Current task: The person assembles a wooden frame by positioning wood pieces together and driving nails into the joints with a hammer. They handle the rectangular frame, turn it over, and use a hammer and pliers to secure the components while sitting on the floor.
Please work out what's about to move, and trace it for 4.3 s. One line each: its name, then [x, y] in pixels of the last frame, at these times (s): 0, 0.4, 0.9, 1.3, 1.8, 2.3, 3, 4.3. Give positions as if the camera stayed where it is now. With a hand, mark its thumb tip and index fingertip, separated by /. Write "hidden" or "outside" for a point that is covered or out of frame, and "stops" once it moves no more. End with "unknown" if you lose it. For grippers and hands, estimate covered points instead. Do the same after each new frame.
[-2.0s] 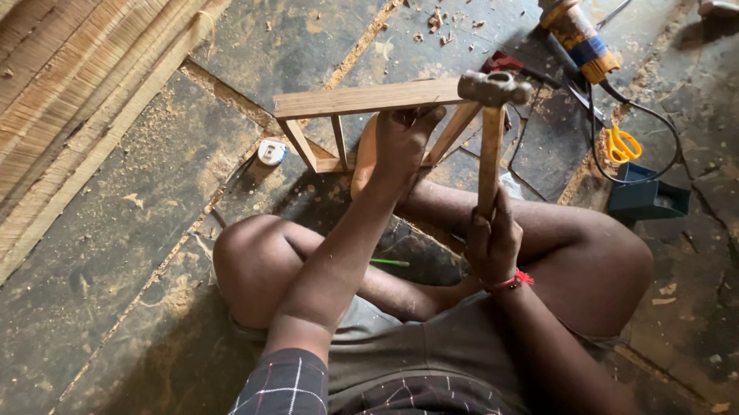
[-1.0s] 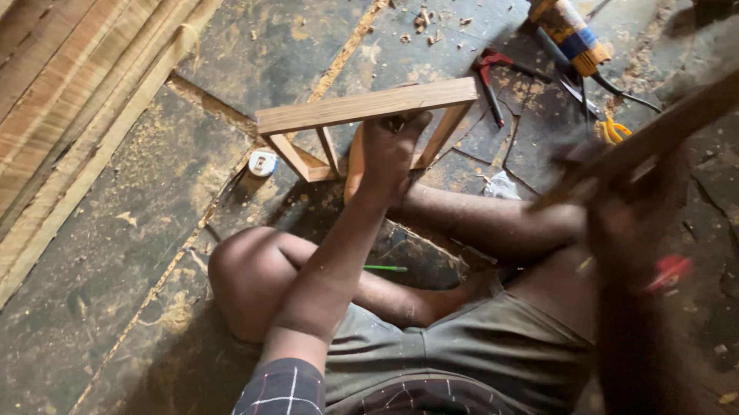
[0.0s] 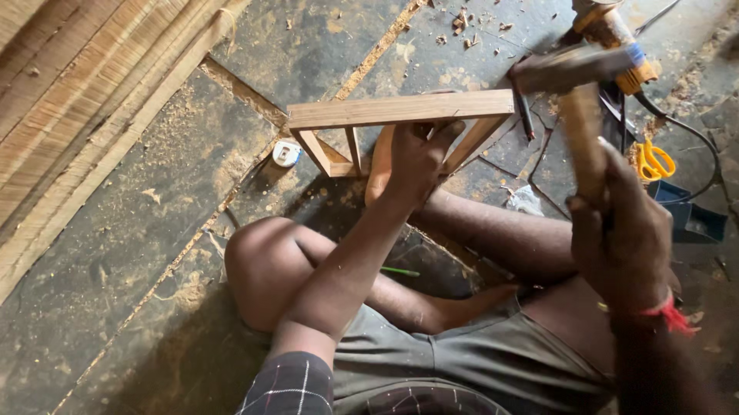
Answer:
wooden-handled ball-peen hammer: [585, 138] [522, 135] [536, 175] [560, 188] [553, 187] [539, 203] [541, 151] [614, 125]
right hand: [577, 189]/[593, 143] [541, 190]/[542, 135] [539, 197]/[540, 144] [565, 211]/[556, 155] [563, 211]/[555, 154] [557, 214]/[550, 159] [554, 207]/[562, 146] [616, 212]/[646, 161]

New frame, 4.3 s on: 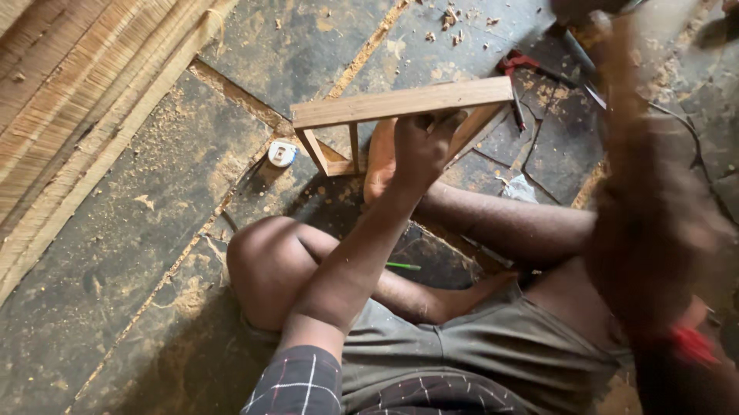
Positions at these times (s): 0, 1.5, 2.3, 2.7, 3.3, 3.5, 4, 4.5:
wooden frame with slats: [390, 126] [409, 136] stops
wooden-handled ball-peen hammer: [624, 104] [590, 219] [585, 217] [581, 219] [569, 226] [568, 226] [579, 225] [609, 166]
left hand: [461, 114]/[455, 111] [502, 171]/[508, 168] [504, 171]/[503, 170] [512, 192]/[509, 182] [466, 96]/[475, 96] [470, 91]/[479, 83] [468, 106]/[470, 98] [472, 99]/[473, 90]
right hand: [623, 190]/[658, 136] [584, 232]/[592, 208] [576, 231]/[582, 208] [574, 232]/[580, 207] [565, 236]/[571, 210] [559, 239]/[569, 211] [553, 290]/[554, 250] [641, 260]/[673, 202]

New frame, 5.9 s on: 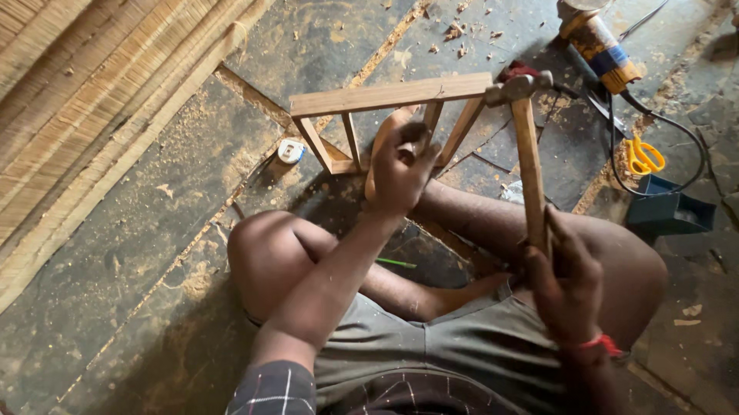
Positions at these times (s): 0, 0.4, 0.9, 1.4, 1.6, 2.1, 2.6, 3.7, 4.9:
wooden-handled ball-peen hammer: [530, 171] [477, 210] [455, 222] [457, 218] [457, 219] [453, 223] [452, 222] [453, 223] [479, 232]
left hand: [440, 143]/[424, 127] [431, 112]/[423, 101] [429, 111]/[423, 93] [432, 113]/[424, 101] [432, 113]/[424, 103] [436, 113]/[426, 104] [435, 113]/[430, 109] [433, 113]/[428, 116] [413, 162]/[402, 147]
right hand: [532, 248]/[549, 208] [484, 271]/[493, 234] [467, 274]/[472, 240] [468, 271]/[473, 236] [469, 270]/[473, 236] [465, 272]/[469, 239] [465, 272]/[469, 238] [466, 274]/[471, 240] [478, 276]/[487, 244]

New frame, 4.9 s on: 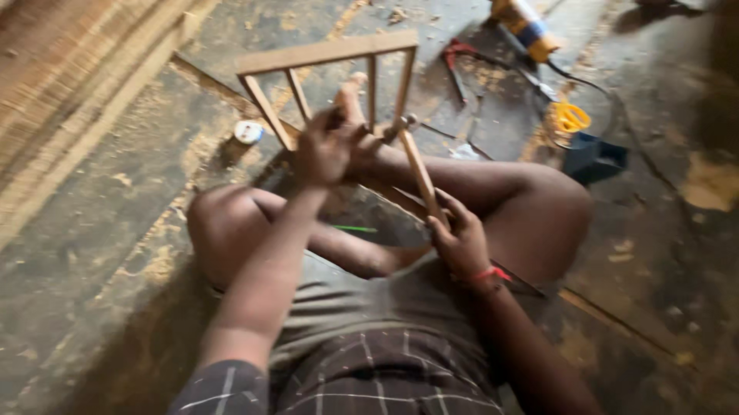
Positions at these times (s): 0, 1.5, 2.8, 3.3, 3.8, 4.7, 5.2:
wooden frame with slats: [335, 95] [367, 129] [367, 137] [356, 127] [356, 126] stops
wooden-handled ball-peen hammer: [423, 180] [445, 187] [431, 109] [432, 101] [424, 93] [436, 102] [435, 106]
left hand: [356, 126]/[346, 115] [304, 91]/[301, 94] [322, 99]/[315, 79] [394, 125]/[388, 104] [390, 124]/[388, 108] [395, 137]/[381, 104] [377, 174]/[362, 163]
right hand: [427, 218]/[432, 190] [452, 229]/[456, 206] [442, 143]/[446, 119] [444, 139]/[446, 110] [443, 135]/[442, 107] [445, 142]/[451, 118] [445, 143]/[449, 120]

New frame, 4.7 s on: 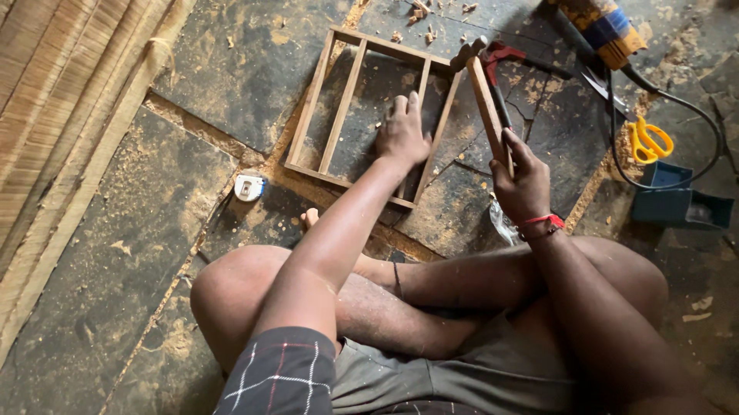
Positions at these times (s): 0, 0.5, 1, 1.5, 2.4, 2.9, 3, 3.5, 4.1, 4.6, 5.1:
wooden-handled ball-peen hammer: [487, 104] [486, 108] [486, 108] [478, 125] [477, 125] [478, 94] [473, 85] [471, 75] [469, 91] [473, 76] [471, 81]
left hand: [427, 137]/[411, 91] [402, 187]/[384, 170] [398, 181]/[389, 168] [395, 168]/[392, 158] [395, 166]/[388, 150] [408, 158]/[412, 112] [405, 162]/[409, 116] [403, 161]/[404, 117] [403, 161]/[403, 153] [402, 154]/[404, 122] [404, 152]/[403, 154]
right hand: [494, 160]/[506, 128] [494, 160]/[503, 129] [496, 161]/[506, 130] [489, 176]/[493, 147] [489, 167]/[494, 138] [496, 157]/[500, 116] [494, 153]/[498, 113] [493, 141]/[495, 101] [491, 143]/[489, 108] [495, 146]/[496, 103] [487, 139]/[491, 103]

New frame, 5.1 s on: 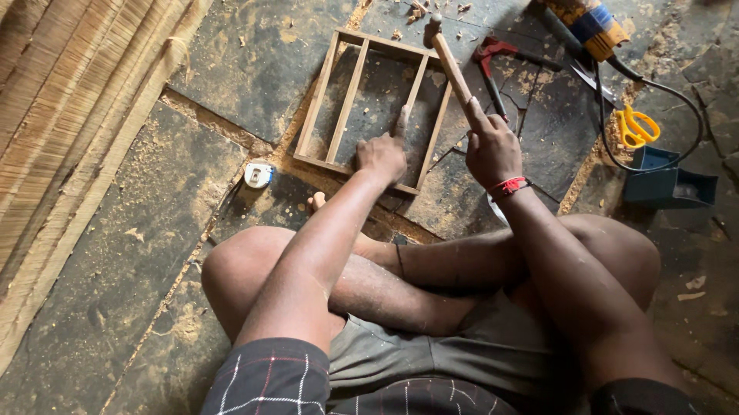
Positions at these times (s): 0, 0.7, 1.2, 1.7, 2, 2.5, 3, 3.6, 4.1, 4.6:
wooden frame with slats: [375, 110] [367, 120] [364, 112] [346, 120] [348, 133] [344, 124] [352, 118] [353, 108] [350, 101] [351, 107]
wooden-handled ball-peen hammer: [456, 77] [479, 68] [490, 56] [520, 62] [516, 83] [486, 86] [474, 121] [412, 217] [395, 186] [398, 183]
left hand: [395, 150]/[395, 152] [372, 87]/[380, 56] [376, 36]/[372, 41] [322, 55]/[334, 43] [338, 89]/[337, 48] [367, 85]/[369, 53] [378, 78]/[371, 51] [390, 65]/[378, 32] [395, 65]/[372, 26] [385, 70]/[372, 34]
right hand: [473, 132]/[475, 97] [485, 127]/[493, 92] [495, 118]/[504, 82] [513, 124]/[532, 86] [515, 135]/[531, 99] [494, 137]/[502, 106] [469, 152]/[468, 141] [456, 255]/[449, 234] [421, 222]/[421, 212] [422, 223]/[423, 211]

